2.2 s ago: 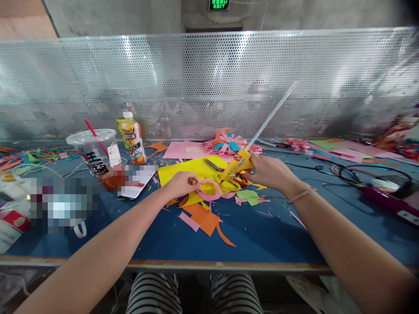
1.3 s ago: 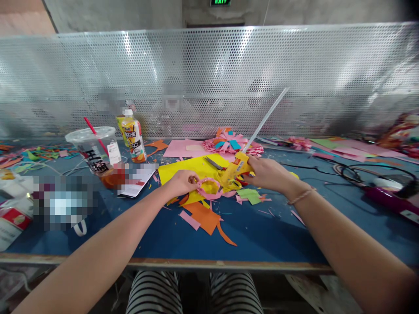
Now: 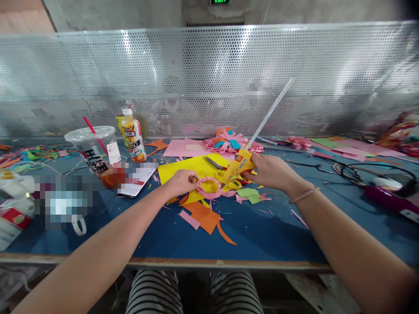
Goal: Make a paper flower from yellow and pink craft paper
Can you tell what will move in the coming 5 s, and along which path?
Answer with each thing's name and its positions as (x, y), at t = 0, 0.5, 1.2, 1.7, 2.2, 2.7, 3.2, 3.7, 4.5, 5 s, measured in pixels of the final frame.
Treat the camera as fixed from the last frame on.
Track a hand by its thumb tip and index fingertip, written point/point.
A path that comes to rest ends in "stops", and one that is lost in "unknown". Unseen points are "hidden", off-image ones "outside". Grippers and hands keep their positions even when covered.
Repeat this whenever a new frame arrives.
yellow hot glue gun: (240, 163) (231, 165) (230, 166) (230, 164) (226, 166) (225, 167) (224, 168) (224, 165) stops
right hand: (244, 171)/(248, 163) (237, 175)/(238, 164) (240, 175)/(239, 170) (234, 174)/(237, 165) (235, 174)/(235, 168) (235, 175)/(235, 171) (232, 175)/(234, 172) (231, 174)/(234, 167) stops

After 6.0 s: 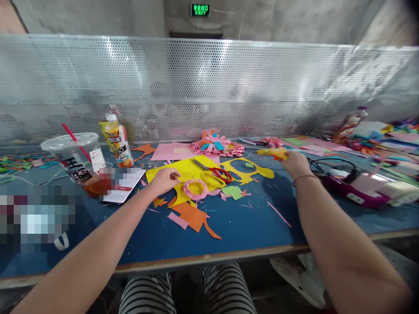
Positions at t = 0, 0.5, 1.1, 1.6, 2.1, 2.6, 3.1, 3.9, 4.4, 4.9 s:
yellow hot glue gun: (276, 154) (276, 158) (276, 164) stops
yellow paper circle: hidden hidden hidden hidden (194, 165) (197, 171) (197, 180) (196, 184) stops
left hand: (177, 181)/(180, 177) (173, 173)/(178, 172) (177, 174)/(178, 176) (184, 181)/(186, 174) (182, 166)/(183, 168) (190, 175)/(189, 170) (189, 181)/(190, 172) (193, 198)/(191, 178) stops
right hand: (282, 162)/(282, 158) (252, 152)/(248, 148) (227, 158)/(221, 161) (218, 165)/(214, 167) (213, 166)/(209, 166) (203, 168)/(204, 167) (203, 176)/(201, 174) (206, 179)/(202, 179) stops

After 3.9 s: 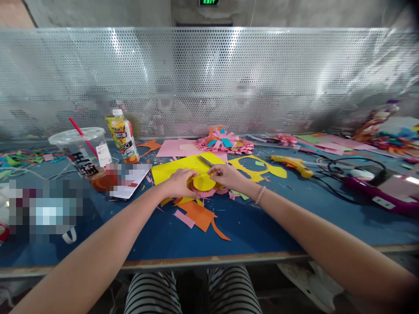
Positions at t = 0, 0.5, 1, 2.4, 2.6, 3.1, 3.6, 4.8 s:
left hand: (200, 197)/(198, 175) (199, 197)/(199, 178) (200, 197)/(200, 177) (199, 198)/(199, 177) (199, 198)/(199, 177) (200, 198)/(198, 177) (198, 191)/(199, 176) (199, 190)/(204, 183)
right hand: (214, 177)/(209, 177) (214, 179)/(209, 178) (214, 180)/(207, 178) (207, 190)/(193, 193) (205, 191)/(193, 195) (206, 191)/(192, 194) (213, 180)/(202, 179) (218, 187)/(209, 195)

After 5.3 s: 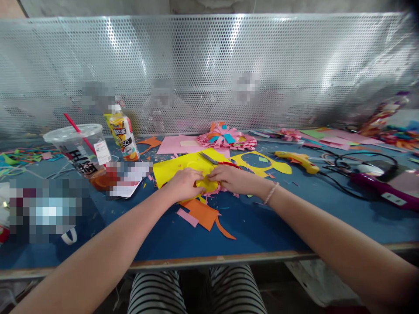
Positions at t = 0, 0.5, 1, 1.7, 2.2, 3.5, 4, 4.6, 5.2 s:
pink paper ring: hidden hidden hidden (198, 166) (196, 170) (196, 172) (190, 183) stops
yellow paper circle: (207, 184) (207, 184) (212, 180) (198, 166) (196, 169) (196, 171) (190, 183) stops
left hand: (205, 189)/(206, 181) (204, 189)/(206, 185) (210, 192)/(214, 188) (193, 158)/(193, 160) (192, 163)/(187, 161) (191, 161)/(193, 166) (195, 165)/(196, 162) (203, 167)/(206, 165) (197, 167)/(199, 166)
right hand: (221, 181)/(208, 184) (219, 183)/(210, 187) (220, 174)/(208, 177) (202, 162)/(209, 163) (201, 166)/(197, 162) (205, 155)/(204, 158) (200, 164)/(205, 164) (204, 166)/(202, 167) (198, 164)/(201, 169)

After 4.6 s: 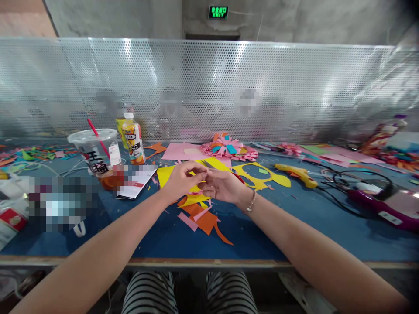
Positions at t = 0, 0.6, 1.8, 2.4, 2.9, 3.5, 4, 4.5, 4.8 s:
left hand: (205, 174)/(208, 172) (200, 173)/(202, 173) (199, 178)/(201, 177) (206, 176)/(205, 178) (208, 181)/(206, 182) (199, 171)/(197, 172) (184, 173)/(183, 175) stops
right hand: (207, 173)/(205, 173) (201, 170)/(203, 175) (200, 176)/(203, 178) (205, 177)/(204, 179) (207, 180)/(205, 181) (202, 175)/(203, 177) (201, 181)/(201, 183) (202, 182)/(204, 185) (203, 181)/(206, 185)

